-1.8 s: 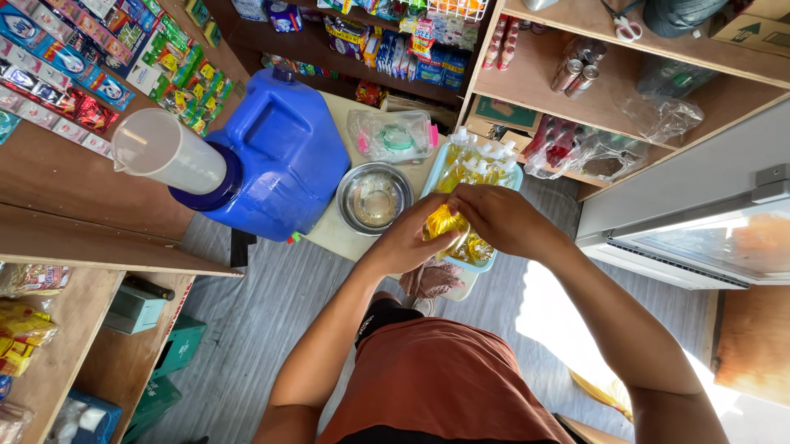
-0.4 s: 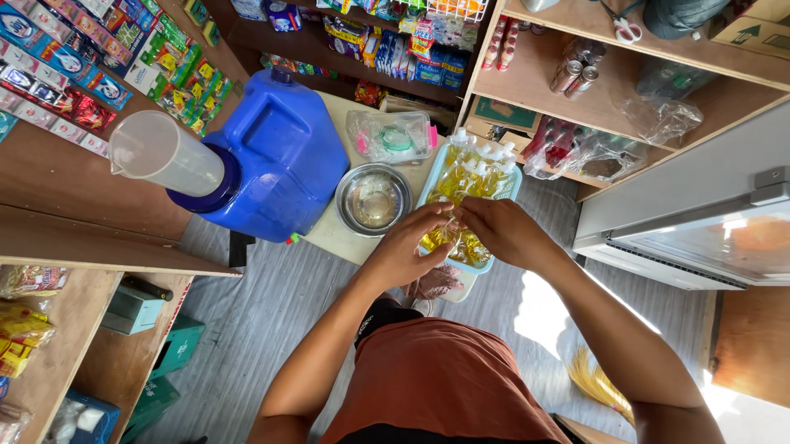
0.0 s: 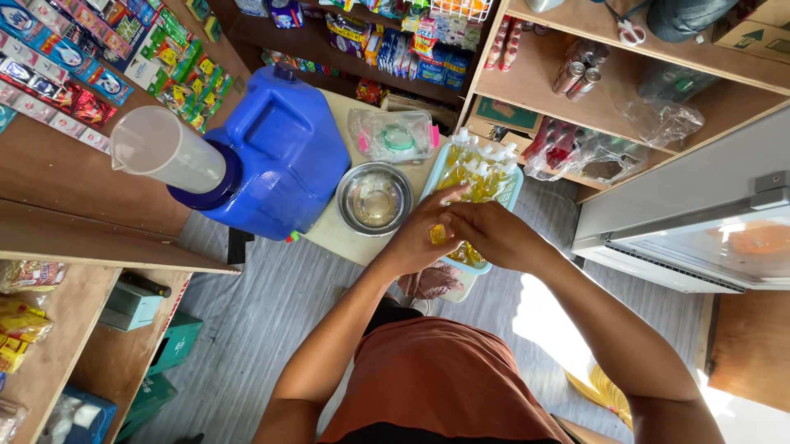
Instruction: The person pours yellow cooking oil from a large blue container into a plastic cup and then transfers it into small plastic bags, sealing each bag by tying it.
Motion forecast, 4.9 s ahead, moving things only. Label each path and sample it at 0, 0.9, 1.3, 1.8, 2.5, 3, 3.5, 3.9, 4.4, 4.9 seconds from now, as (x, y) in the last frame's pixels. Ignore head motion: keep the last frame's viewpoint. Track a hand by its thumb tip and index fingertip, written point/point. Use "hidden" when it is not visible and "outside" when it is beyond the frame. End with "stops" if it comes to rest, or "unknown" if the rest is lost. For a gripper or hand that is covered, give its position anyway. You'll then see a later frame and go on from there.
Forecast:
small plastic bag of yellow oil: (441, 233) (451, 232) (439, 240) (439, 229) (500, 269) (459, 262) (439, 244) (442, 236) (437, 244) (424, 246)
left hand: (463, 240)/(459, 222) (475, 245)/(465, 225) (461, 256)/(455, 228) (445, 235)/(449, 224) (455, 262)/(466, 259) (440, 243)/(448, 237) (443, 226)/(451, 221) (448, 224)/(448, 221) (434, 236)/(435, 230) (426, 242)/(424, 236)
right hand: (451, 219)/(443, 215) (462, 213)/(459, 218) (455, 226)/(452, 228) (463, 221)/(462, 220) (462, 271)/(453, 277) (436, 245)/(430, 236) (450, 223)/(444, 215) (453, 225)/(448, 217) (440, 234)/(440, 232) (430, 239)/(432, 241)

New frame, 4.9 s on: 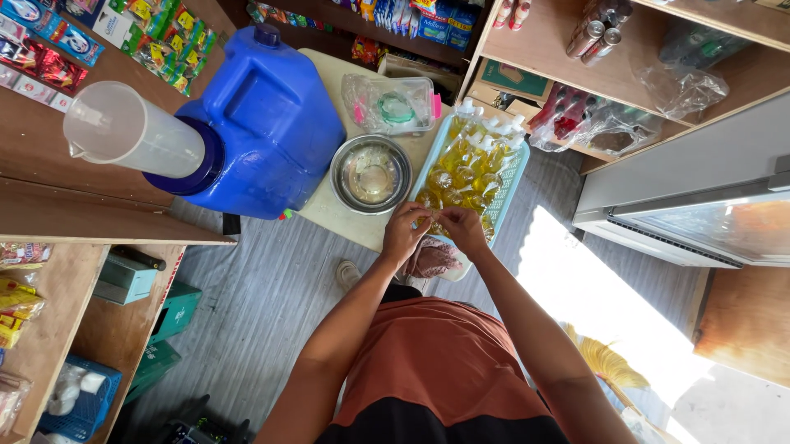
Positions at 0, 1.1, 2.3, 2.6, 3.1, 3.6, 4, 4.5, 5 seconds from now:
left hand: (431, 220)/(429, 214) (416, 217)/(414, 214) stops
right hand: (435, 216)/(437, 218) (422, 217)/(421, 211) (426, 215)/(426, 210) (425, 214)/(426, 211) (422, 215)/(423, 211) stops

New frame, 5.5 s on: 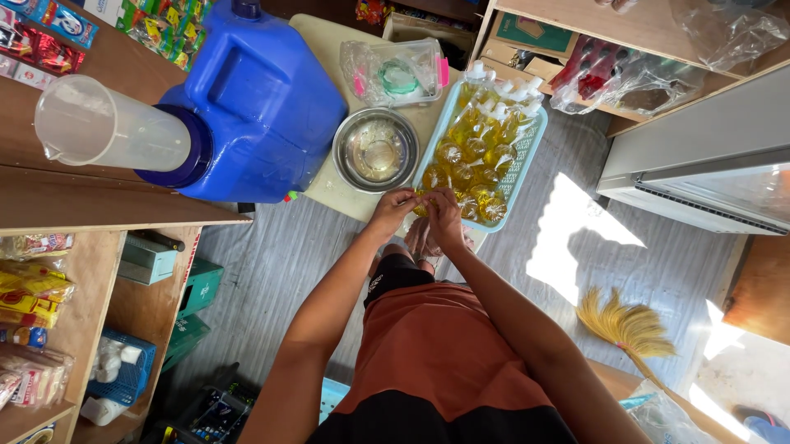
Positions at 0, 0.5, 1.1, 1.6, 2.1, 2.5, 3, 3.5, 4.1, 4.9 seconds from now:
left hand: (418, 200)/(421, 197) (416, 201)/(419, 196) (416, 202)/(419, 197) (416, 196)/(415, 192) (418, 196)/(420, 199) (418, 197)/(423, 201) (420, 197)/(417, 196) (425, 203)/(426, 197) (429, 205)/(430, 203) (434, 206)/(434, 199)

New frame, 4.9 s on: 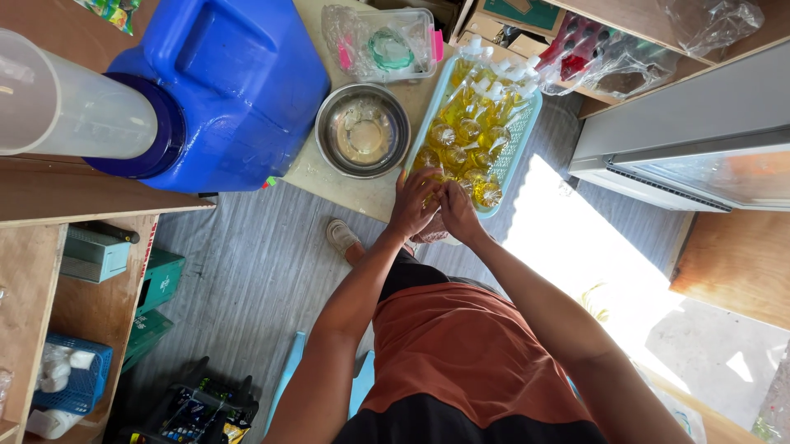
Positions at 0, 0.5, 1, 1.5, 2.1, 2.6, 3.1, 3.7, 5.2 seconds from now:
small plastic bag of yellow oil: (432, 194) (431, 192) (434, 193) (436, 192) (433, 189) (434, 187) (434, 187) (430, 190) (463, 186)
left hand: (440, 196)/(440, 189) (440, 195)/(438, 186) (439, 197)/(440, 191) (442, 196)/(442, 185) (440, 197)/(438, 189) (439, 201)/(439, 191) (441, 197)/(438, 188) (436, 194)/(431, 181) (476, 205)/(461, 170)
right hand: (440, 192)/(443, 192) (440, 190)/(443, 192) (440, 193)/(445, 194) (442, 193)/(445, 197) (446, 189)/(449, 195) (441, 195)/(447, 191) (443, 194)/(449, 195) (442, 189)/(443, 193) (488, 179)/(475, 175)

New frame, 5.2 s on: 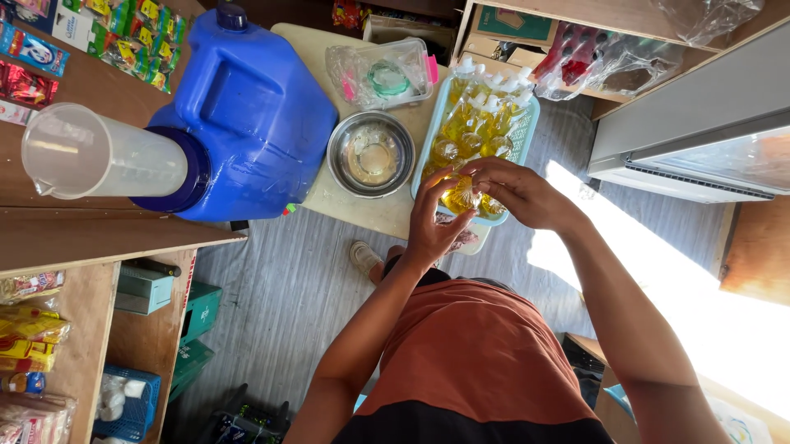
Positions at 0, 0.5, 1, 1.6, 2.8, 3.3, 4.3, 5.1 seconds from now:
small plastic bag of yellow oil: (458, 195) (498, 222) (514, 240) (535, 226) (501, 192) (509, 184) (509, 162) (518, 125)
left hand: (474, 212)/(456, 180) (475, 211)/(470, 196) (480, 212)/(475, 207) (504, 196)/(479, 151) (514, 182)/(512, 168) (509, 177)/(484, 142) (462, 203)/(459, 185) (466, 169)/(466, 162)
right hand: (479, 186)/(467, 183) (498, 191)/(478, 182) (507, 195)/(501, 199) (505, 160)/(492, 154) (480, 197)/(493, 150) (498, 159)/(495, 140) (503, 159)/(503, 153) (499, 140)/(504, 136)

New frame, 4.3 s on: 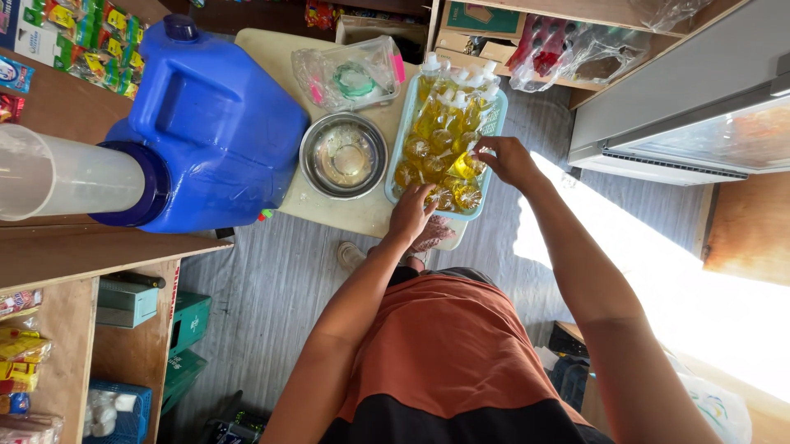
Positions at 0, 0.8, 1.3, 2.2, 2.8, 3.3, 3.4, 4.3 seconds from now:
small plastic bag of yellow oil: (465, 165) (459, 147) (452, 150) (462, 123) stops
small knotted bag of yellow oil: (467, 196) (467, 196) (467, 196) (480, 200) (482, 194) (493, 163) (491, 160) (478, 133)
left hand: (437, 202)/(433, 184) (437, 169)/(436, 162) (431, 125)/(428, 124) (433, 153)/(426, 138) (478, 133)/(458, 129) (468, 135)/(462, 141) (464, 132)/(449, 143) (462, 115)/(458, 110)
right hand: (474, 157)/(474, 151) (469, 138)/(474, 134) (455, 143)/(458, 141) (470, 218)/(488, 193) (486, 192)/(487, 188) (495, 157)/(494, 155) (492, 152)/(492, 153) (470, 133)/(476, 120)

